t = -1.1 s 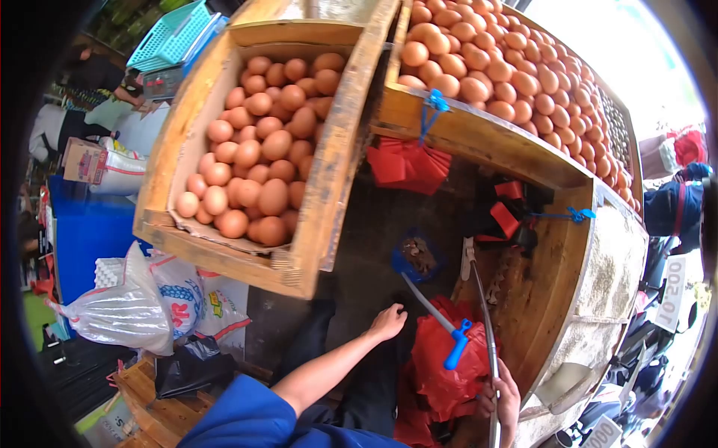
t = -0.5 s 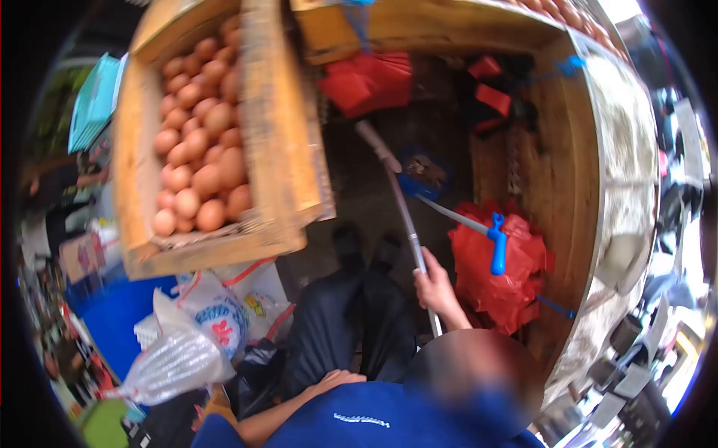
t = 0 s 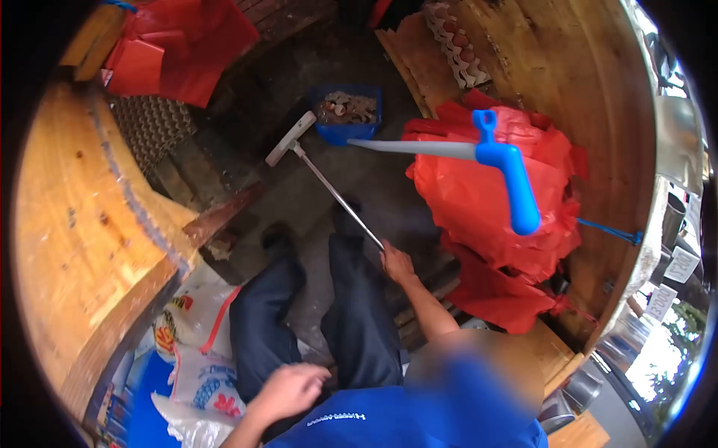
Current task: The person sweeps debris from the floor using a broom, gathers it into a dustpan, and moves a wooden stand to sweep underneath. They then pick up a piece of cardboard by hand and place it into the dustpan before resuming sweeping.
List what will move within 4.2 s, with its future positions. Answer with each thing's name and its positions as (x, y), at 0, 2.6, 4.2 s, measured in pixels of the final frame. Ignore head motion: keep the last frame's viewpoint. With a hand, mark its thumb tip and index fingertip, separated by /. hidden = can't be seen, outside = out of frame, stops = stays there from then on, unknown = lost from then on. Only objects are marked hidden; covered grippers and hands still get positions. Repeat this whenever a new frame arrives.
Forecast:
broom with metal handle and white head: (322, 179) (336, 143) (336, 143)
left hand: (321, 384)/(327, 374) (276, 290)/(282, 279) (277, 297)/(269, 287)
right hand: (381, 255)/(382, 239) (431, 320)/(433, 317) (242, 66)/(229, 35)

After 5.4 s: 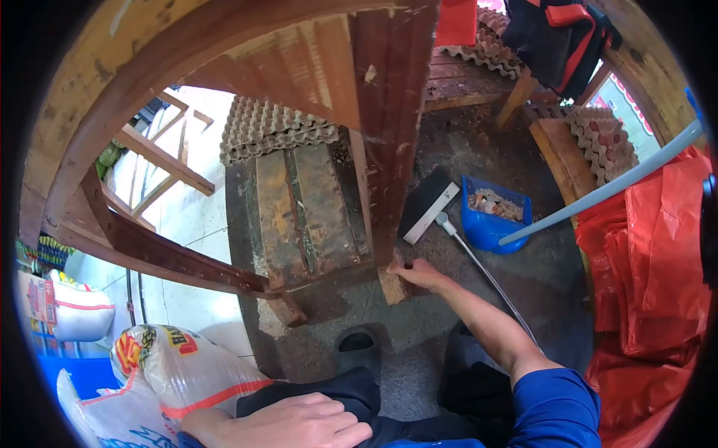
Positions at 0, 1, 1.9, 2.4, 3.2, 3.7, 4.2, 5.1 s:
small wooden block: (286, 309) (286, 309) (286, 309) (284, 309) (317, 320) (306, 349) (394, 327) (447, 260)
left hand: outside/(358, 440) outside/(355, 437) (297, 332)/(252, 319) (293, 323)/(258, 297) (323, 331)/(286, 314) (315, 363)/(281, 341) (388, 356)/(376, 306) (463, 293)/(443, 238)
right hand: (391, 271)/(405, 278) (381, 289)/(395, 266) (416, 209)/(372, 203) (420, 208)/(369, 203) (421, 203)/(371, 201) (425, 209)/(370, 207) (448, 132)/(448, 143) (453, 261)/(463, 259)

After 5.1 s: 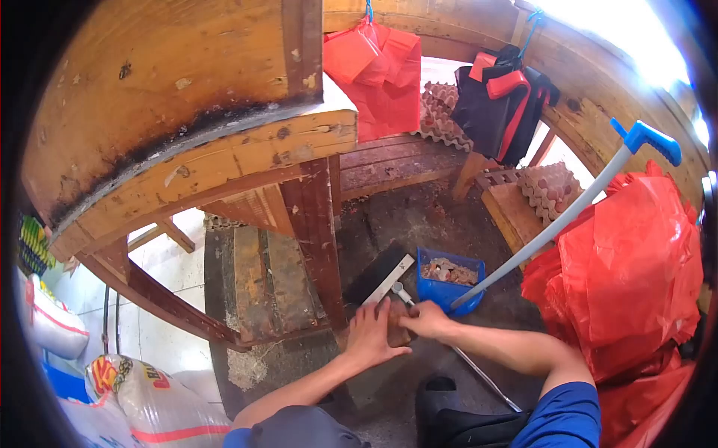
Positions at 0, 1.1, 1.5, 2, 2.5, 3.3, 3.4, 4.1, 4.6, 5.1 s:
broom with metal handle and white head: (460, 353) (408, 301) (441, 343) (420, 323) (484, 398) outside outside outside (601, 432) (610, 429)
blue long-handled dustpan: (451, 283) (451, 283) (451, 283) (458, 281) (463, 305) (445, 275) (443, 272) (451, 241) (459, 233) (463, 244)
small wooden block: (398, 324) (370, 162) (370, 162) (370, 162) hidden hidden hidden hidden hidden hidden
white string: (255, 351) (255, 351) (255, 351) (255, 351) (255, 351) (255, 351) (255, 351) (255, 351) (255, 351) (429, 328)
left hand: (407, 349)/(386, 303) (352, 434)/(349, 416) (532, 264)/(532, 206) (591, 181)/(590, 197) (550, 282)/(541, 290) (456, 414)/(459, 423) (453, 402)/(455, 411) (539, 248)/(522, 268) (532, 199)/(492, 217) (466, 315)/(469, 327)
right hand: (399, 322)/(411, 322) (414, 316)/(423, 307) (457, 365)/(470, 357) (478, 364)/(483, 359) (569, 409)/(564, 407) unknown

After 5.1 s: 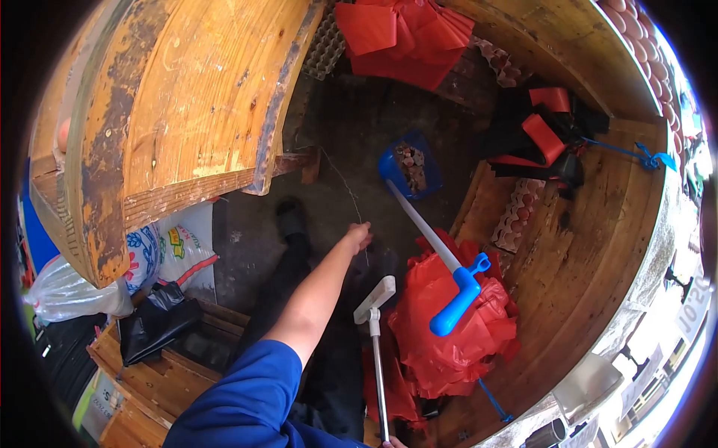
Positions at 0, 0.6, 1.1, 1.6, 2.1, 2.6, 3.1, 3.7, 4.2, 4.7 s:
broom with metal handle and white head: (378, 364) (386, 353) (401, 342) (385, 381) (356, 406) (339, 404) (381, 400) hidden hidden hidden
white string: (355, 205) (327, 361) hidden (207, 404) (159, 352) (153, 389) hidden hidden hidden hidden
left hand: (368, 222)/(369, 227) outside unknown
right hand: (394, 436)/(394, 430) (392, 398)/(388, 399) (398, 359)/(392, 361) (384, 408)/(379, 411) (348, 433)/(348, 431) (341, 437)/(339, 435) (354, 418)/(354, 410) outside outside outside

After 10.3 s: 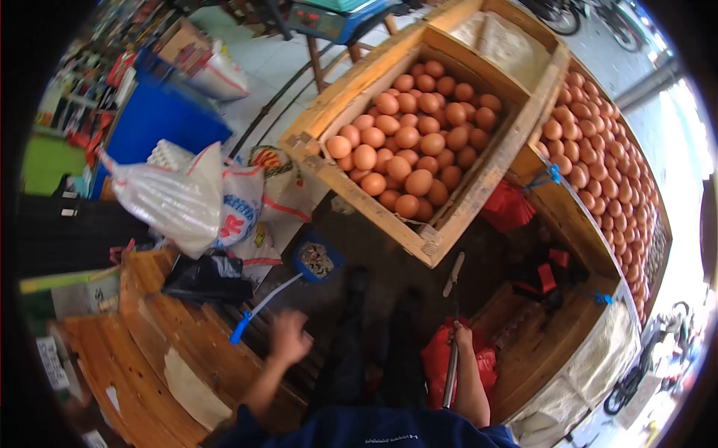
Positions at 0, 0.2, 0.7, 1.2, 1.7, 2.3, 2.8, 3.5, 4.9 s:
broom with metal handle and white head: (455, 319) (457, 314) (469, 294) (482, 251) (486, 233) (477, 235) (475, 241) (462, 241) (417, 244)
left hand: (308, 335)/(305, 319) (361, 390)/(356, 381) (346, 381)/(345, 380) (386, 272)/(383, 270) (370, 284)/(373, 279) (374, 286)/(377, 280) (374, 288)/(377, 282) (371, 290)/(374, 284) (365, 297)/(368, 291)
right hand: (456, 319)/(452, 325) (457, 318)/(452, 319) (462, 300)/(462, 298) (460, 272)/(470, 270) (478, 247)/(485, 242) (465, 257)/(474, 251) (462, 267)/(471, 260) (455, 278)/(462, 269) (416, 291)/(421, 282)

